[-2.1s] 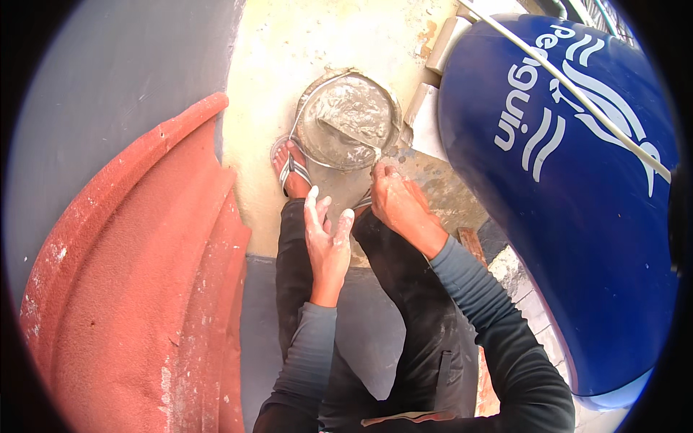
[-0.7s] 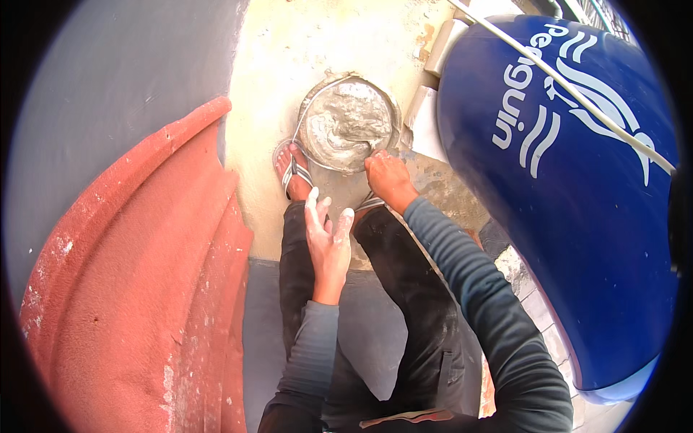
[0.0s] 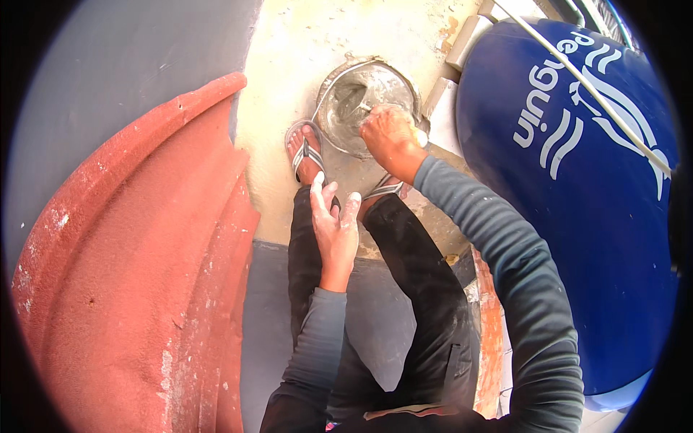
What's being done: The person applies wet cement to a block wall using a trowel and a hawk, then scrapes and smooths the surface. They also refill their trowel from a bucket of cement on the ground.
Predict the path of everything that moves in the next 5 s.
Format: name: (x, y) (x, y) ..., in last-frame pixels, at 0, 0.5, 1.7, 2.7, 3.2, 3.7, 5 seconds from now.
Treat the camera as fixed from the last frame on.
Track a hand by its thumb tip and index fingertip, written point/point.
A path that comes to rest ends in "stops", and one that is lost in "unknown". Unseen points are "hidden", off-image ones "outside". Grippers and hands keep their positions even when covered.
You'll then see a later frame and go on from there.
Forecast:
steel trowel with wooden handle: (366, 108) (396, 131) (389, 141) outside outside (571, 410) (588, 367)
left hand: (356, 197)/(322, 175) (357, 198)/(323, 176) (357, 196)/(325, 171) (307, 304)/(211, 226) (410, 309)/(331, 199) (356, 337)/(312, 304) (428, 326)/(404, 286)
right hand: (381, 136)/(381, 133) (405, 167)/(410, 161) (406, 165)/(408, 181) outside outside (570, 412)/(562, 415) (572, 378)/(570, 375)

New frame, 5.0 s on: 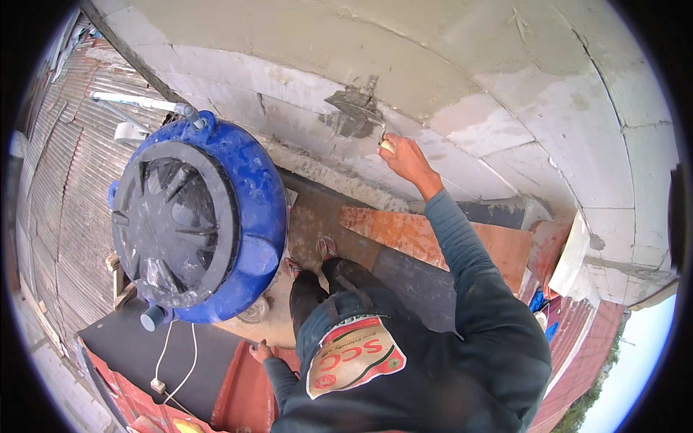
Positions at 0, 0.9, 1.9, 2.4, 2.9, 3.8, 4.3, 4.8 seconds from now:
steel trowel with wooden handle: (370, 117) (392, 119) (414, 123) (395, 114) (363, 120) (402, 101) (260, 291) (250, 303)
left hand: (262, 339)/(251, 342) (256, 335)/(244, 338) (261, 336)/(249, 339) (254, 333)/(241, 336) (257, 329)/(244, 332) (262, 336)/(249, 340) (304, 346)/(296, 354) (323, 325)/(313, 332)
right hand: (382, 150)/(389, 146) (403, 152)/(410, 138) (418, 158)/(424, 143) (404, 143)/(407, 140) (371, 149)/(377, 147) (412, 140)/(415, 130) (296, 307)/(285, 291) (259, 303)/(259, 298)

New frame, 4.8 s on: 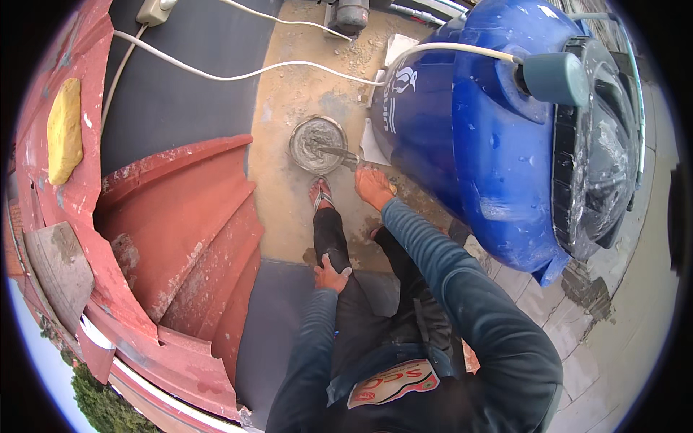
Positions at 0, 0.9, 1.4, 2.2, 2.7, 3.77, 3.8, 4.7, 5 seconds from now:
steel trowel with wooden handle: (349, 158) (333, 160) (333, 181) (560, 347) (586, 298) (591, 292) (592, 295) (580, 278) (596, 305)
left hand: (347, 271)/(323, 254) (341, 266)/(318, 255) (340, 262)/(317, 248) (559, 196)/(571, 152) (595, 168)/(598, 137) (593, 159)/(593, 127) stops
right hand: (357, 175)/(361, 171) (342, 165)/(344, 174) (348, 196)/(352, 207) (558, 364)/(545, 370) (585, 308)/(579, 311) (579, 305)/(575, 305) (580, 307)/(575, 308) (568, 291)/(565, 291) (585, 319)/(584, 314)

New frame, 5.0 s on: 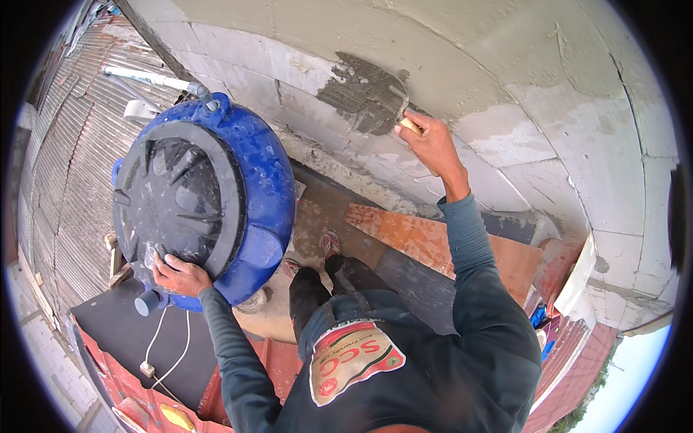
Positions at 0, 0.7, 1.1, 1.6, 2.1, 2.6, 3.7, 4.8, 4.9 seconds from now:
steel trowel with wooden handle: (391, 100) (396, 136) (412, 136) (405, 138) (365, 132) (302, 115) (309, 104) (312, 99) (315, 98)
right hand: (400, 130)/(405, 121) (405, 173)/(409, 157) (418, 171)/(423, 156) (411, 170)/(419, 157) (377, 162)/(381, 148) (312, 143)/(315, 129) (312, 126)/(319, 120) (318, 123)/(325, 120) (320, 124)/(328, 118)

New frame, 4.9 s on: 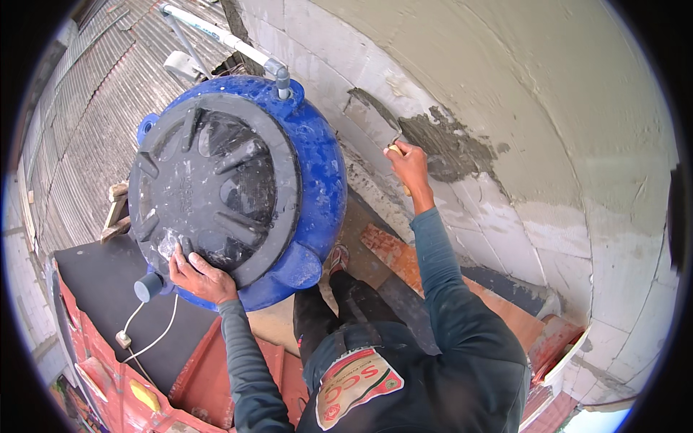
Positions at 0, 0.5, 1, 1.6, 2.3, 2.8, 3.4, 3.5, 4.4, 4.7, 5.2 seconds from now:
steel trowel with wooden handle: (388, 121) (377, 110) (365, 117) (370, 108) (376, 118) (412, 161) (423, 157) (432, 156) (461, 167) (489, 166) (486, 178)
right hand: (386, 151)/(393, 146) (377, 135)/(385, 129) (363, 142)/(369, 136) (373, 134)/(379, 126) (374, 142)/(379, 141) (400, 187)/(405, 180) (417, 183)/(422, 177) (426, 185)/(429, 176) (456, 197)/(461, 184) (489, 205)/(489, 191) (482, 205)/(484, 194)

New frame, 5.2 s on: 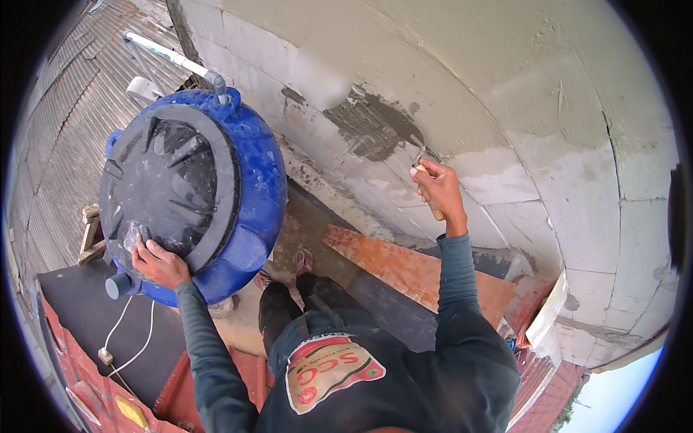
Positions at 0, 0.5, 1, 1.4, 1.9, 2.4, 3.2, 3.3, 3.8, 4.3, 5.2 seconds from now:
steel trowel with wooden handle: (414, 145) (371, 148) (407, 135) (386, 142) (406, 162) (367, 137) (402, 168) (396, 168) (429, 160) (437, 167) (430, 152)
right hand: (413, 170)/(417, 162) (371, 174)/(379, 165) (404, 168)/(406, 161) (390, 173)/(391, 167) (405, 194)/(414, 179) (356, 158)/(366, 152) (405, 196)/(414, 187) (404, 198)/(410, 189) (430, 192)/(435, 184) (438, 200)/(442, 189) (435, 184)/(438, 178)

